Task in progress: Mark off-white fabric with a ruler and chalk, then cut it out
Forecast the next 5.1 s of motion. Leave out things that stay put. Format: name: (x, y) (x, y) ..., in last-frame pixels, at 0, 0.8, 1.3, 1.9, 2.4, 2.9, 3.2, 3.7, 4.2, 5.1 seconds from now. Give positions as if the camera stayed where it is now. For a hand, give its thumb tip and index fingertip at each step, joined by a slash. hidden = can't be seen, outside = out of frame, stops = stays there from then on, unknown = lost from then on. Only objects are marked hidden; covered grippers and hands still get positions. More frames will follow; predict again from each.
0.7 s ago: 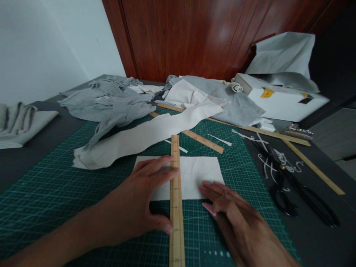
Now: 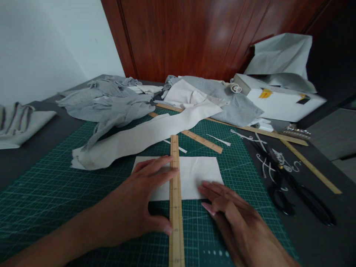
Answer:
pink tailor's chalk: (207, 207) (225, 197) (212, 205) (212, 204) (232, 196) (285, 160) (213, 159) (185, 154) stops
left hand: (174, 238)/(179, 172) (174, 237)/(178, 171) (175, 231)/(179, 172) (174, 231)/(178, 172) (170, 227)/(177, 171) (171, 226)/(178, 172) (171, 230)/(179, 173) (172, 233)/(179, 173) (171, 235)/(179, 174) (172, 237)/(180, 174)
right hand: (215, 210)/(201, 194) (231, 207)/(224, 199) (221, 212)/(208, 199) (221, 210)/(208, 201) (234, 203)/(233, 201) (284, 164)/(296, 155) (214, 161)/(216, 155) (184, 156)/(184, 152) (184, 157)/(183, 155) (183, 159)/(181, 155)

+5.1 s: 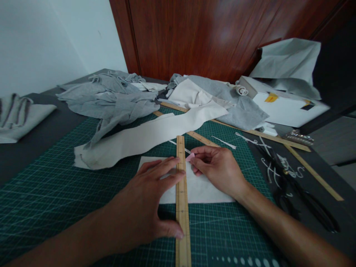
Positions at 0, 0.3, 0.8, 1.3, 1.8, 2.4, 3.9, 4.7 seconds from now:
wooden ruler: (182, 194) (182, 193) (182, 193) (182, 194) (182, 194) (182, 194) (182, 198) (180, 201)
pink tailor's chalk: (190, 157) (190, 157) (190, 156) (189, 157) (188, 157) (188, 159) (191, 198) (227, 176)
left hand: (179, 241)/(187, 176) (179, 240)/(186, 176) (178, 239)/(185, 175) (179, 240)/(185, 173) (178, 239)/(185, 172) (179, 239)/(185, 172) (183, 241)/(187, 173) (178, 225)/(187, 180)
right hand: (191, 160)/(187, 156) (191, 160)/(187, 156) (190, 159)/(186, 156) (188, 159)/(185, 157) (188, 160)/(184, 160) (190, 163)/(183, 161) (190, 203)/(180, 205) (229, 180)/(224, 175)

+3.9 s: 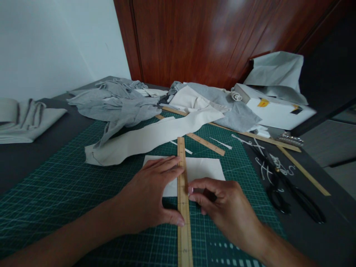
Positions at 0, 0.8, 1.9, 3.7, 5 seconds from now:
wooden ruler: (183, 191) (182, 195) (174, 176) (142, 141) (145, 141)
pink tailor's chalk: (191, 191) (223, 172) (230, 158) stops
black tailor's scissors: (283, 179) (283, 179) (283, 179) (278, 180) (328, 202)
left hand: (184, 228)/(187, 170) (179, 215)/(187, 176) (166, 193)/(172, 171) (175, 162)/(176, 152) (182, 166)/(178, 153)
right hand: (191, 194)/(182, 196) (224, 174)/(220, 170) (246, 164)/(245, 161) (283, 189)/(283, 189) (315, 194)/(329, 206)

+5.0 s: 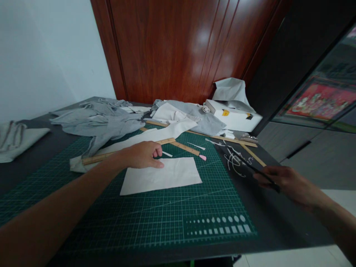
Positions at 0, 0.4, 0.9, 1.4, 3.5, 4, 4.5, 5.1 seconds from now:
off-white fabric rectangle: (162, 174) (162, 174) (164, 176) (159, 179) (162, 153) (154, 151) (147, 144) (141, 140)
black tailor's scissors: (261, 175) (242, 176) (230, 180) (228, 181) hidden hidden (187, 198) (186, 192)
left hand: (163, 167)/(160, 158) (187, 168)/(179, 160) (187, 166)/(185, 160) (166, 174)/(170, 156) (167, 157)/(151, 138) (165, 162)/(147, 136) (160, 156)/(142, 128) (162, 157)/(145, 129)
right hand: (254, 172)/(265, 179) (247, 199)/(235, 178) (224, 204)/(219, 180) (226, 204)/(220, 181) unknown

